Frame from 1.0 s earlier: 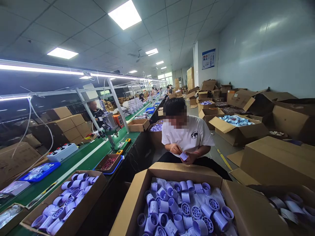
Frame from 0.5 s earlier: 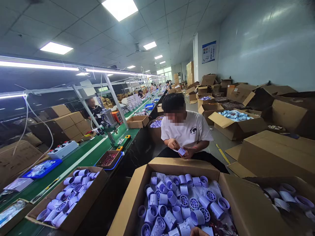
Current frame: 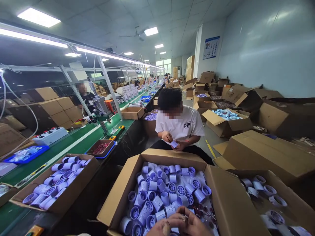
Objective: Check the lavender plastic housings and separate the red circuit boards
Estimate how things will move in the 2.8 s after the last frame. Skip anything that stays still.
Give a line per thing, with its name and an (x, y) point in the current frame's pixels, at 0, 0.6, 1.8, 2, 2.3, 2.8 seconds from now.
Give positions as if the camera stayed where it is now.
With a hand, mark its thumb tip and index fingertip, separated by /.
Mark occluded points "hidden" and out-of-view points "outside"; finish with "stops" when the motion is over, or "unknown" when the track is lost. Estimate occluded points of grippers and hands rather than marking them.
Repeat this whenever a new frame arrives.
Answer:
left hand: (175, 232)/(187, 229) (175, 224)/(191, 234) (177, 221)/(191, 235) (179, 220)/(191, 234) (180, 219)/(192, 235) (191, 224)/(194, 233)
right hand: (180, 227)/(177, 216) (180, 229)/(181, 215) (188, 231)/(180, 208) (191, 235)/(181, 208) (189, 226)/(185, 219) (190, 219)/(187, 220)

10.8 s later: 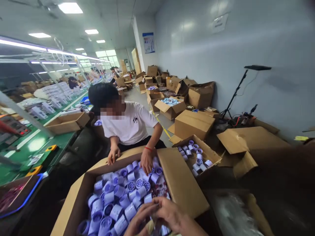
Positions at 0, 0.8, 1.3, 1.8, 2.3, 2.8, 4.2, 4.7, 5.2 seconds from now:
lavender plastic housing: hidden outside outside outside outside outside (193, 160) hidden hidden
lavender plastic housing: hidden hidden hidden hidden hidden hidden hidden (135, 226) outside

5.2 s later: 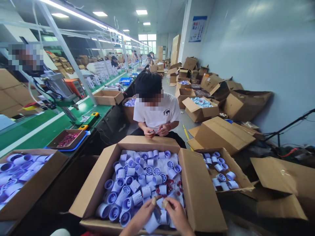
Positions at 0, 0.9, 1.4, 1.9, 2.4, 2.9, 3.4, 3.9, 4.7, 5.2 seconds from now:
lavender plastic housing: (151, 223) hidden hidden (146, 225) (146, 195) (151, 192) (154, 195) (162, 200) (166, 199) (173, 198)
small red circuit board: (161, 201) (166, 208) (169, 213) (172, 217) outside (159, 227) (160, 208) (164, 205) hidden hidden
left hand: (156, 199)/(162, 204) (167, 212)/(164, 218) (158, 211)/(155, 220) (154, 206)/(159, 211) (141, 188)/(148, 188) (147, 180)/(154, 187) (151, 184)/(154, 184) (160, 192)/(163, 191) (167, 193)/(167, 190) (173, 189)/(173, 187)
right hand: (163, 199)/(160, 206) (167, 206)/(161, 204) (170, 210)/(169, 207) (174, 218)/(170, 214) outside (159, 228)/(156, 227) (161, 208)/(158, 201) (165, 205)/(162, 198) (168, 198)/(166, 192) (172, 198)/(172, 187)

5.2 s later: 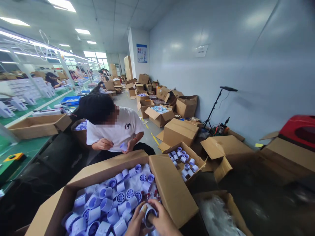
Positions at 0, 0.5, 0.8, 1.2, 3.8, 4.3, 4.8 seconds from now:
right hand: (148, 217)/(146, 204) (169, 174)/(169, 173) (140, 217)/(137, 206) (138, 215)/(136, 217) unknown

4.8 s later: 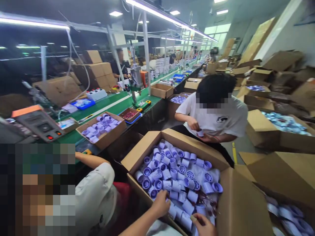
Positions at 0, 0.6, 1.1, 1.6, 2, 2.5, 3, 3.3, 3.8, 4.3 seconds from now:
lavender plastic housing: hidden (167, 183) (167, 183) (166, 183) (174, 207) (173, 208) (176, 209) (180, 211) (184, 212) (186, 214)
small red circuit board: hidden hidden hidden hidden (196, 196) (187, 201) (205, 200) (189, 201) (192, 202) (196, 203)
left hand: (169, 202)/(171, 199) (158, 185)/(159, 176) (160, 182)/(159, 175) (166, 186)/(166, 178) (176, 212)/(183, 210) (186, 206)/(185, 206) (188, 204)/(188, 205) (188, 204)/(187, 208) (195, 207)/(193, 216) (196, 210)/(199, 216)
right hand: (192, 215)/(191, 215) (194, 205)/(190, 203) (195, 202)/(188, 198) unknown

